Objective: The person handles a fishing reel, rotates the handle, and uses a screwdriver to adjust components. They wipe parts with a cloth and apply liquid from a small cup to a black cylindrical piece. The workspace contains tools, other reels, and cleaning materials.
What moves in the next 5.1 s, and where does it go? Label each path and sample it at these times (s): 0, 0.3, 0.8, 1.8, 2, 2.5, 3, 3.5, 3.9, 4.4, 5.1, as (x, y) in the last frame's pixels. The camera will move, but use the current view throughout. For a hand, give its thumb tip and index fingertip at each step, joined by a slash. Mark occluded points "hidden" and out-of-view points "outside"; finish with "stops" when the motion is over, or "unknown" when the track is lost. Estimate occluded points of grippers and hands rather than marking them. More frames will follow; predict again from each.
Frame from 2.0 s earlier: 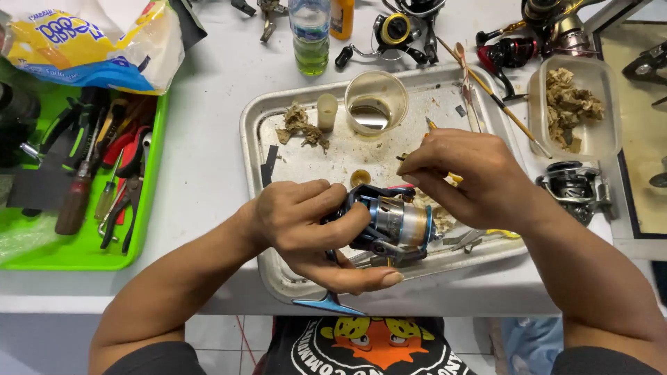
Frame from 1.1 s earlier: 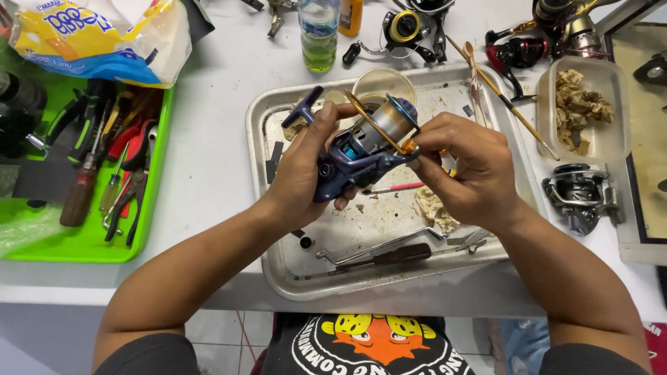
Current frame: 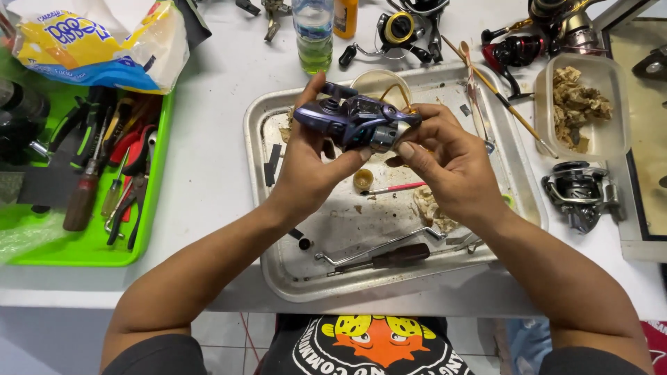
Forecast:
blue spinning fishing reel: (354, 120) (345, 126) (350, 134) (351, 142) (349, 140) (361, 149) (341, 127) (378, 181) (401, 164) (326, 192) (290, 172)
metal work tray: (388, 182) (388, 182) (388, 182) (388, 182) (388, 182) (388, 182) (388, 182) (388, 182) (388, 182) (393, 177) (387, 168)
left hand: (367, 154)/(322, 77) (376, 155)/(305, 64) (385, 170)/(310, 64) (383, 175)/(321, 70) (382, 171)/(318, 64) (376, 173)/(348, 81) (365, 155)/(313, 73) (391, 173)/(416, 207) (392, 195)/(408, 206) (256, 145)/(251, 99) (248, 127)/(265, 86)
right hand: (401, 151)/(396, 142) (390, 163)/(386, 161) (393, 161)/(397, 157) (387, 166)/(395, 165) (385, 166)/(395, 164) (399, 175)/(397, 180) (433, 137)/(434, 124) (439, 162)/(391, 158) (433, 186)/(423, 186) (352, 194)/(346, 201) (330, 182)/(340, 193)

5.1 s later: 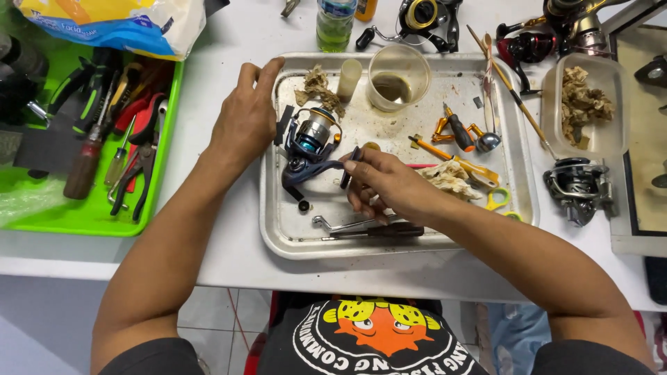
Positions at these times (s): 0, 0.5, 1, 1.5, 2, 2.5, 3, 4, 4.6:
crumpled stained tissue: (450, 179) (442, 189) (441, 182) (417, 173) (419, 189) (424, 181) (424, 200) (449, 149) (435, 163)
left hand: (260, 104)/(280, 62) (278, 89)/(283, 65) (427, 164)/(438, 119) (404, 172)/(427, 175) (411, 182)/(433, 177) (416, 185)/(431, 170) (415, 199)/(433, 197) (373, 126)/(405, 66) (289, 96)/(279, 99)
right hand: (345, 163)/(353, 174) (413, 173)/(413, 156) (448, 181)/(441, 167) (445, 156)/(458, 137) (452, 164)/(463, 150) (451, 158)/(451, 148) (442, 157)/(445, 143) (463, 154)/(468, 150) (398, 178)/(408, 175)

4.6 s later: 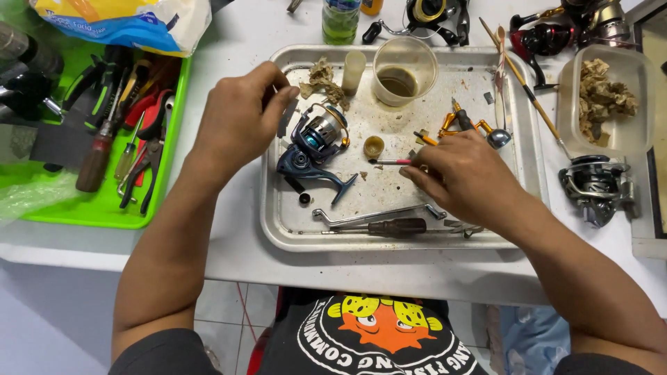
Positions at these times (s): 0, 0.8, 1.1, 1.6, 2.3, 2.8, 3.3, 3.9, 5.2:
blue spinning fishing reel: (313, 146) (313, 146) (313, 146) (314, 142) (320, 136) (300, 91) (321, 103) (350, 120) (340, 116)
gold reel handle with round knob: (464, 130) (464, 130) (464, 130) (464, 130) (508, 102) (446, 130) (354, 155) hidden (378, 166)
crumpled stained tissue: (443, 160) (429, 176) (429, 176) (429, 176) (429, 176) (429, 176) hidden hidden hidden
small black and orange screwdriver: (462, 118) (462, 118) (469, 118) (468, 96) stops
left hand: (293, 93)/(284, 96) (255, 68)/(251, 47) (269, 78)/(261, 66) (321, 140)/(297, 99) (326, 157)/(298, 124) (306, 93)/(305, 67) (347, 147)/(322, 90) (378, 181)/(332, 74) (367, 164)/(319, 72)
right hand: (405, 176)/(414, 173) (479, 148)/(474, 112) (460, 145)/(456, 122) (476, 117)/(478, 100) (497, 120)/(494, 112) (447, 155)/(437, 173) (366, 166)/(368, 196) (375, 174)/(395, 177) (384, 172)/(378, 191)

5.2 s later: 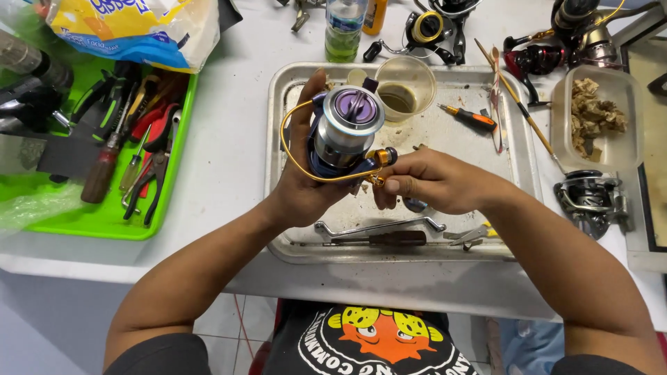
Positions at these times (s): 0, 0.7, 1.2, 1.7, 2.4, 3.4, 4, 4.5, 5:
blue spinning fishing reel: (344, 132) (349, 137) (353, 144) (362, 149) (331, 147) (335, 125) (362, 163) (362, 155) (340, 170)
gold reel handle with round knob: (384, 182) (377, 184) (377, 190) (381, 193) (385, 198) (366, 170) hidden hidden (394, 210)
left hand: (370, 179)/(325, 91) (367, 178)/(327, 97) (366, 185)/(338, 105) (363, 171)/(326, 110) (359, 175)/(303, 100) (349, 168)/(324, 95) (364, 185)/(348, 113) (359, 173)/(338, 108) (356, 180)/(335, 137)
right hand: (386, 187)/(380, 205) (385, 185)/(382, 185) (384, 194)/(380, 183) (383, 168)/(398, 171) (375, 173)/(363, 171) (364, 166)/(370, 159) (383, 183)/(385, 183) (373, 178)/(375, 161) (369, 159)/(366, 157)

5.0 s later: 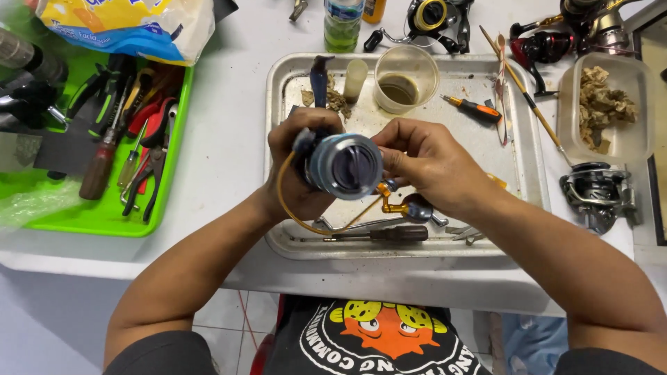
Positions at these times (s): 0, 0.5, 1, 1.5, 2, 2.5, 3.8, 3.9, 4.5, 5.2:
blue spinning fishing reel: (339, 164) (345, 133) (339, 106) (342, 117) (297, 84) (301, 81) (340, 115) (343, 119) (344, 116) (326, 98)
gold reel handle with round knob: (394, 205) (395, 198) (369, 155) (384, 169) (368, 163) (368, 146) (398, 150) (402, 151) (390, 157) (368, 162)
left hand: (355, 174)/(334, 129) (366, 164)/(332, 103) (349, 161)/(340, 111) (359, 173)/(342, 113) (330, 127)/(309, 91) (330, 126)/(309, 86) (351, 158)/(337, 98) (355, 161)/(336, 94) (370, 154)/(331, 87) (332, 142)/(323, 77)
right hand: (369, 152)/(366, 150) (368, 151)/(366, 161) (369, 160)/(366, 146) (395, 171)/(395, 166) (383, 210)/(388, 184) (388, 181)/(392, 159) (428, 163)/(436, 144) (422, 161)/(434, 131) (389, 161)/(415, 162) (358, 202)/(377, 189)

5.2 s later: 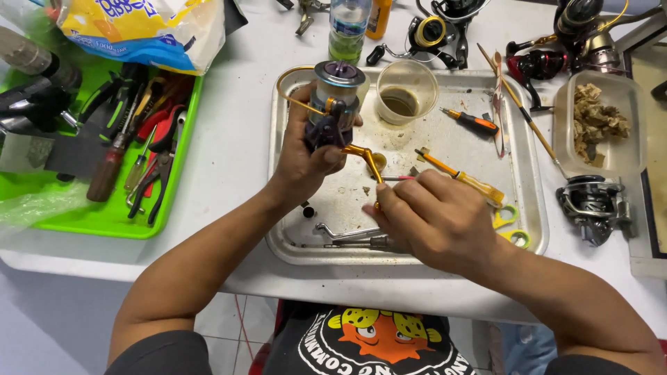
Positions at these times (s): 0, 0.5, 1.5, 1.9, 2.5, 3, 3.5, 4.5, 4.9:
blue spinning fishing reel: (333, 107) (345, 134) (356, 110) (445, 93) (453, 102) (442, 105) (433, 110) (448, 99) (429, 115)
gold reel handle with round knob: (374, 169) (378, 198) (303, 157) (381, 137) (392, 143) (397, 174) (376, 137) (396, 170) (372, 142)
left hand: (339, 149)/(330, 88) (365, 189)/(340, 90) (318, 86)/(383, 110) (335, 94)/(363, 125) (359, 158)/(358, 140) (380, 227)/(384, 199) (352, 138)/(353, 104) (373, 218)/(378, 191) (356, 149)/(361, 118)
right hand: (363, 207)/(382, 195) (370, 214)/(358, 205) (427, 131)/(409, 123) (526, 115)/(490, 156) (509, 146)/(476, 181) (491, 144)/(464, 180) (485, 152)/(462, 190) (500, 149)/(471, 185) (483, 156)/(461, 194)

